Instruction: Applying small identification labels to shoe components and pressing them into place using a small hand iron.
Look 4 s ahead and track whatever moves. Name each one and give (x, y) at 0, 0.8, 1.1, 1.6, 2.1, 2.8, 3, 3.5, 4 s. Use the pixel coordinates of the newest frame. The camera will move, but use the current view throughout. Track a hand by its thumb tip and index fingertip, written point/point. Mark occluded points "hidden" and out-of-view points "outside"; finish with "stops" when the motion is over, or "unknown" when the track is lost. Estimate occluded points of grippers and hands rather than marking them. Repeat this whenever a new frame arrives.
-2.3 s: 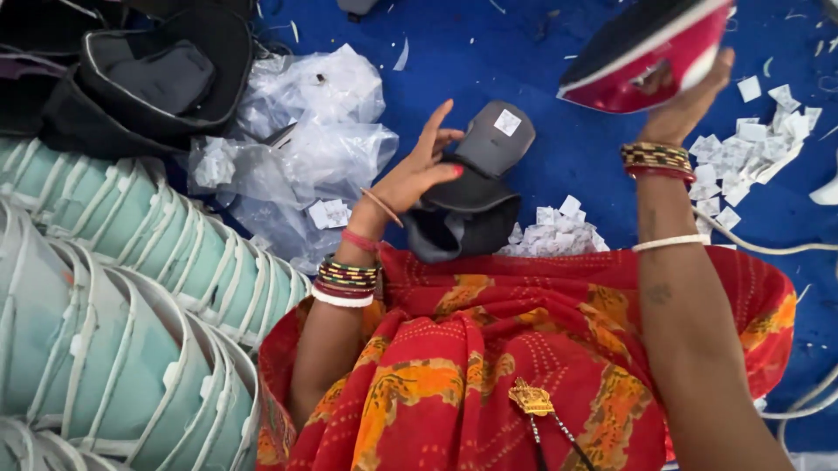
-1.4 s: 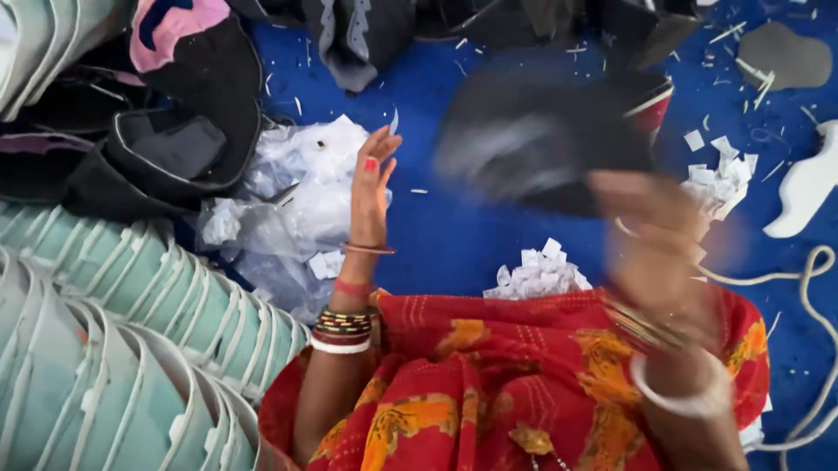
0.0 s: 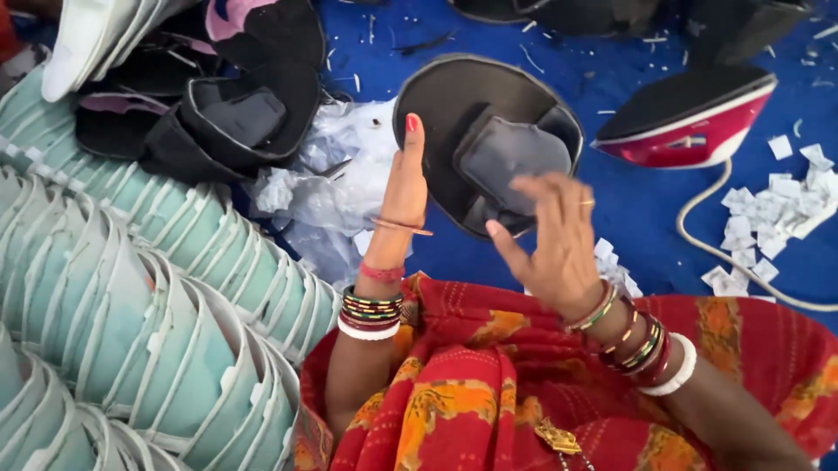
pink and white hand iron: (687, 120) (687, 120) (687, 120) (687, 120) (687, 120) (689, 112) (621, 129) (578, 135) (554, 155)
black shoe upper with grey tongue: (487, 144) (511, 220) (513, 204) (506, 213) (514, 222) (514, 222) (513, 225) (518, 228) (513, 235)
small white label: hidden hidden hidden (461, 191) (534, 167) (536, 167) (532, 171) (539, 167) hidden
left hand: (410, 126)/(425, 136) (533, 238)/(543, 215) (535, 238)/(536, 195) (539, 234)/(524, 199) (544, 237)/(533, 198) (544, 233)/(534, 194) (542, 236)/(531, 197) (543, 234)/(533, 199) (540, 232)/(524, 219)
right hand: (487, 233)/(503, 190) (546, 174)/(525, 158) (398, 230)/(392, 228) (470, 188)/(468, 180) (540, 162)/(540, 158) (690, 143)/(736, 119) (610, 134)/(648, 108) (528, 146)/(564, 118) (507, 161)/(541, 134)

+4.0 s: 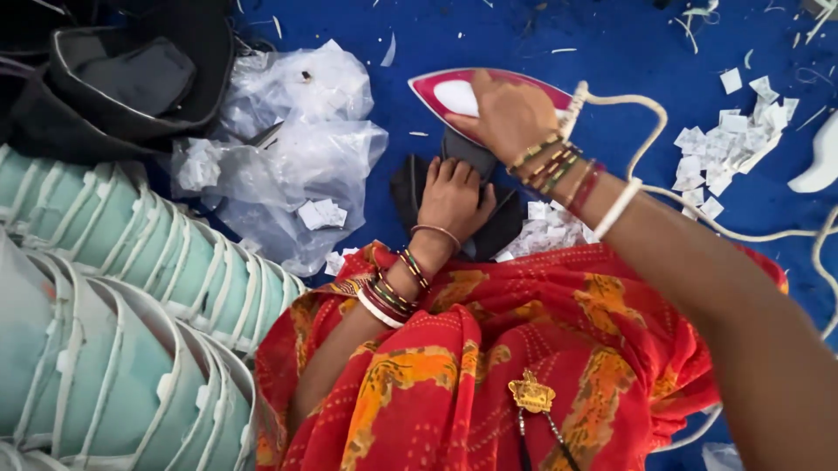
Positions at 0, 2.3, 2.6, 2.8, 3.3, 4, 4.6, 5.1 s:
pink and white hand iron: (495, 105) (589, 49) stops
black shoe upper with grey tongue: (141, 71) (121, 99) (28, 48) (224, 126) (427, 206) (434, 175) (459, 171) (451, 173)
left hand: (493, 190)/(476, 178) (127, 73)/(130, 62) outside (59, 8)/(81, 2) (392, 90)/(403, 135) (445, 185)/(439, 170) (464, 196)/(473, 160) (474, 183)/(469, 150)

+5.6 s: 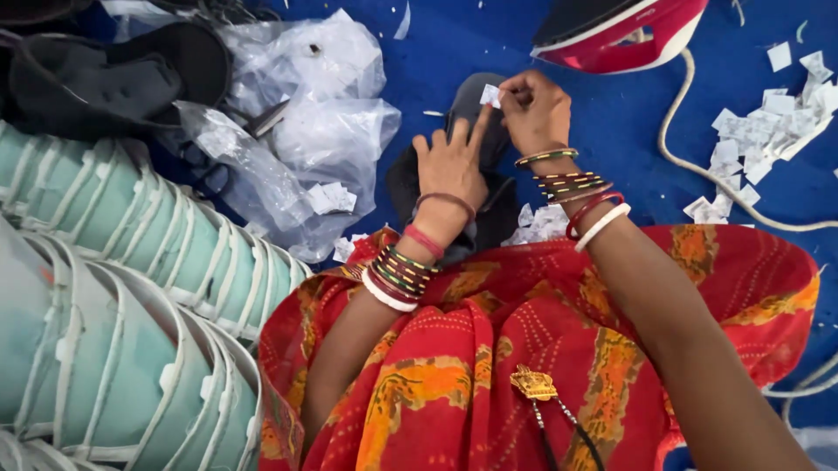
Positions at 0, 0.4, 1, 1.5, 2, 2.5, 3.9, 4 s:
pink and white hand iron: (622, 33) (622, 33) (563, 49) (587, 36) stops
small white label: hidden hidden hidden hidden hidden hidden (659, 131) (554, 147)
left hand: (470, 163)/(486, 104) (478, 158)/(481, 98) (469, 158)/(478, 99) (473, 162)/(479, 99) (471, 154)/(472, 102) (470, 159)/(469, 110) stops
right hand: (502, 90)/(503, 88) (524, 96)/(544, 85) (549, 33)/outside (661, 43)/(619, 45) (487, 92)/(501, 69) (335, 231)/(338, 230) (678, 127)/(678, 117) (564, 141)/(560, 132)

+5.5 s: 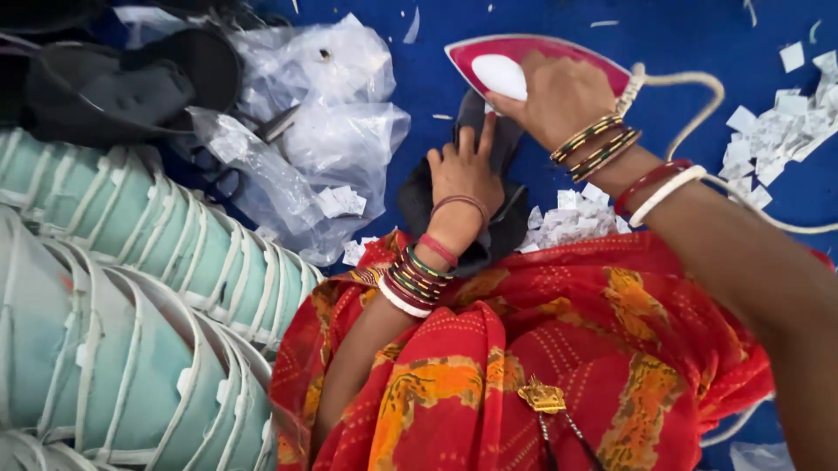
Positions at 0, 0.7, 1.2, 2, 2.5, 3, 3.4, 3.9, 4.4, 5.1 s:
pink and white hand iron: (537, 76) (492, 81) (530, 108) (581, 14) (584, 25) stops
black shoe upper with grey tongue: (465, 186) (456, 193) (459, 191) (474, 193) (486, 171) hidden hidden hidden hidden hidden
black shoe upper with grey tongue: (131, 89) (131, 89) (131, 89) (131, 89) (131, 89) (96, 57) (363, 74) (482, 194) (491, 154) (477, 154)
left hand: (493, 176)/(487, 112) (485, 176)/(478, 154) (492, 176)/(480, 160) (485, 185)/(491, 157) (412, 130)/(393, 96) (13, 84)/outside outside (548, 220)/(528, 169) (515, 189)/(538, 162) (506, 186)/(516, 139)
right hand: (487, 98)/(531, 68) (451, 93)/(489, 64) (487, 118)/(523, 86) (655, 18)/outside (523, 182)/(535, 147) unknown

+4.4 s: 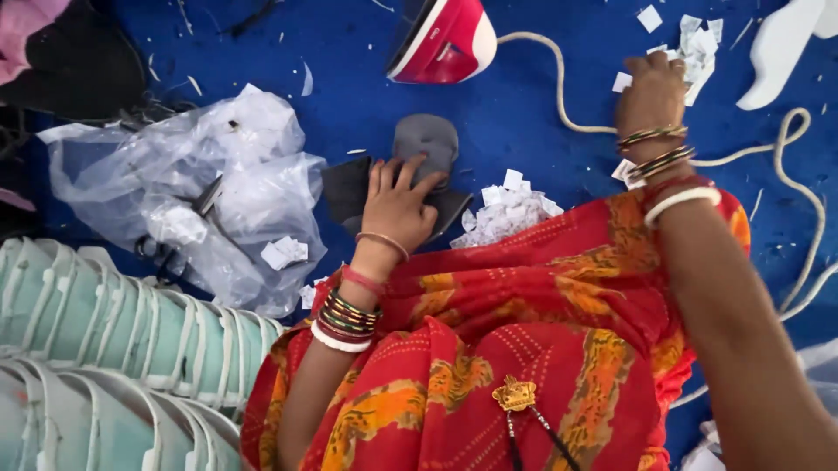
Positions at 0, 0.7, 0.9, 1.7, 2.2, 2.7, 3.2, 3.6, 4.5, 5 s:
pink and white hand iron: (443, 39) (443, 39) (443, 39) (443, 39) (443, 39) (431, 106) (393, 86) (393, 110) (405, 49) (502, 29)
black shoe upper with grey tongue: (403, 177) (386, 182) (385, 188) (382, 191) (386, 189) (381, 194) (379, 187) (375, 194) (378, 185) (382, 209)
small white label: hidden (448, 144) (417, 144) (408, 137) (407, 138) (404, 145) (401, 139) (401, 139) (401, 139) hidden
left hand: (426, 206)/(440, 175) (417, 205)/(412, 161) (421, 207)/(409, 160) (426, 201)/(400, 145) (425, 199)/(399, 143) (424, 204)/(396, 146) (413, 193)/(404, 178) (412, 192)/(401, 181) (433, 200)/(406, 186) (385, 196)/(387, 181)
right hand: (629, 85)/(621, 69) (451, 134)/(444, 127) (419, 139)/(410, 127) (409, 132)/(403, 120) (457, 93)/(482, 57) (397, 129)/(419, 83) (363, 116)/(381, 72) (356, 136)/(371, 94) (398, 38)/(409, 34) (569, 17)/(546, 36)

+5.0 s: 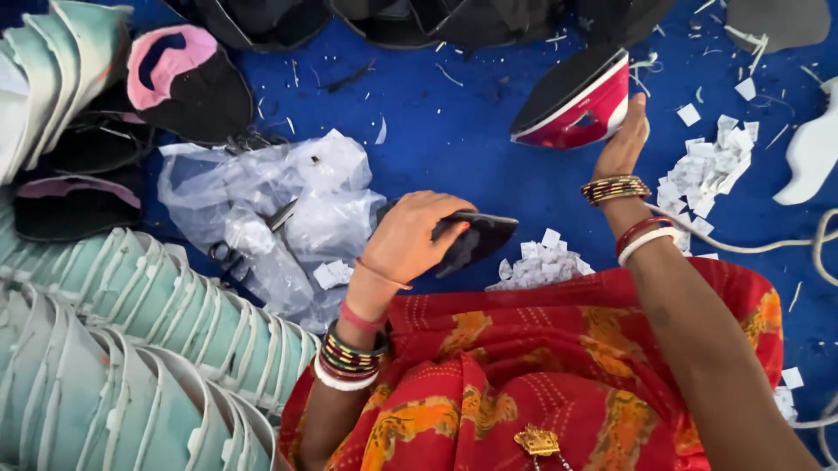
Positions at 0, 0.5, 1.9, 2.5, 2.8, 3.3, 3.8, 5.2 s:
pink and white hand iron: (576, 102) (584, 109) (584, 109) (584, 109) (584, 109) (584, 109) (584, 109) (495, 148)
black shoe upper with grey tongue: (458, 238) (511, 191) hidden hidden hidden hidden hidden hidden
black shoe upper with grey tongue: hidden hidden (425, 171) (470, 225) (459, 210) (455, 219) (447, 222) (443, 229)
left hand: (463, 227)/(468, 214) (428, 202)/(414, 142) (361, 165)/(370, 194) (462, 237)/(462, 222) (468, 225)/(477, 198) (461, 235)/(469, 209) (461, 232)/(463, 191) (467, 237)/(454, 178)
right hand: (642, 99)/(617, 113) (560, 199)/(565, 180) (447, 247)/(462, 183) (513, 200)/(488, 177) (560, 209)/(553, 199) (537, 237)/(535, 228) (471, 173)/(477, 162) (472, 148)/(513, 121)

